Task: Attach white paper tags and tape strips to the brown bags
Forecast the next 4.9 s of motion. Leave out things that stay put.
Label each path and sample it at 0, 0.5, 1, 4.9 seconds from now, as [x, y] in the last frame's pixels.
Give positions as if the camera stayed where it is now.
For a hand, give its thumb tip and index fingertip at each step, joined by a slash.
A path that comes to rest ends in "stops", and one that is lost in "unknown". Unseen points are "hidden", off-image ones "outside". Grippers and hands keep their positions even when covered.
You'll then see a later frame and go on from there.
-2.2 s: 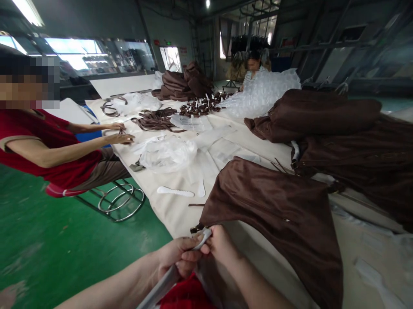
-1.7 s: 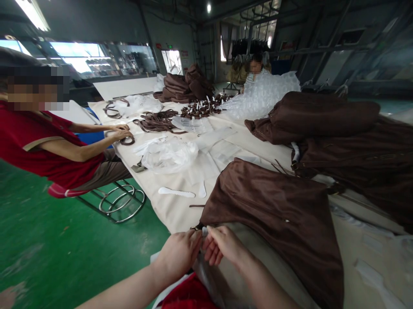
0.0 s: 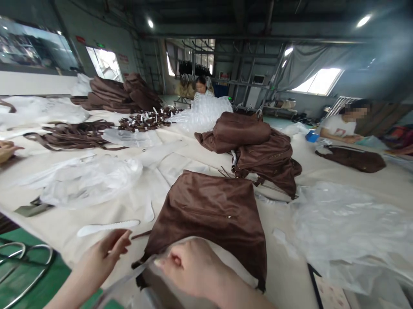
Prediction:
brown leather bag: [213, 210] [205, 203] [196, 195] [190, 202]
long white paper strip: [129, 279] [177, 253] [212, 234] hidden
right hand: [159, 263]/[174, 274] [267, 225]/[266, 244] [359, 240]/[356, 247] [190, 225]/[192, 227]

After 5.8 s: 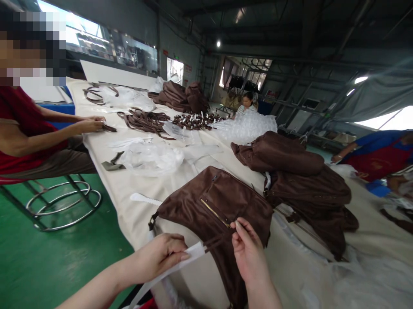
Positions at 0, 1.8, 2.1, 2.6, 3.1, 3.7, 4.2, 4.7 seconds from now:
long white paper strip: [169, 270] hidden [185, 263] [187, 256] [192, 251] [217, 238] [220, 231] [222, 225]
right hand: [238, 226]/[240, 221] [224, 226]/[217, 223] [229, 227]/[220, 220] [230, 231]/[228, 218] [234, 239]/[227, 223] [232, 236]/[228, 225] unknown

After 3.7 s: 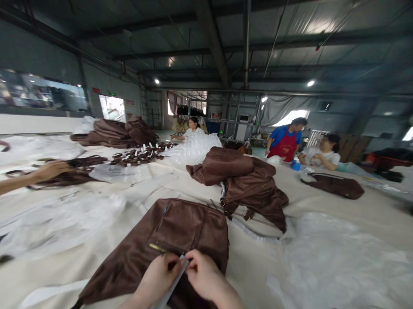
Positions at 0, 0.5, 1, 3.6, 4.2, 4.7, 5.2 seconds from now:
long white paper strip: [173, 283] [177, 272] [180, 263] hidden outside outside outside

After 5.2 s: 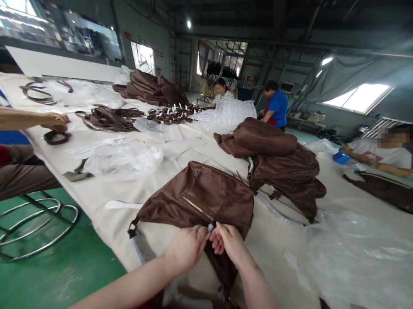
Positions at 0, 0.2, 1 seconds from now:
long white paper strip: [176, 285] [174, 292] [177, 267]
left hand: [206, 236]/[206, 239] [202, 243]/[206, 239] [207, 236]/[200, 243]
right hand: [217, 221]/[212, 240] [215, 222]/[211, 244] [205, 230]/[203, 245]

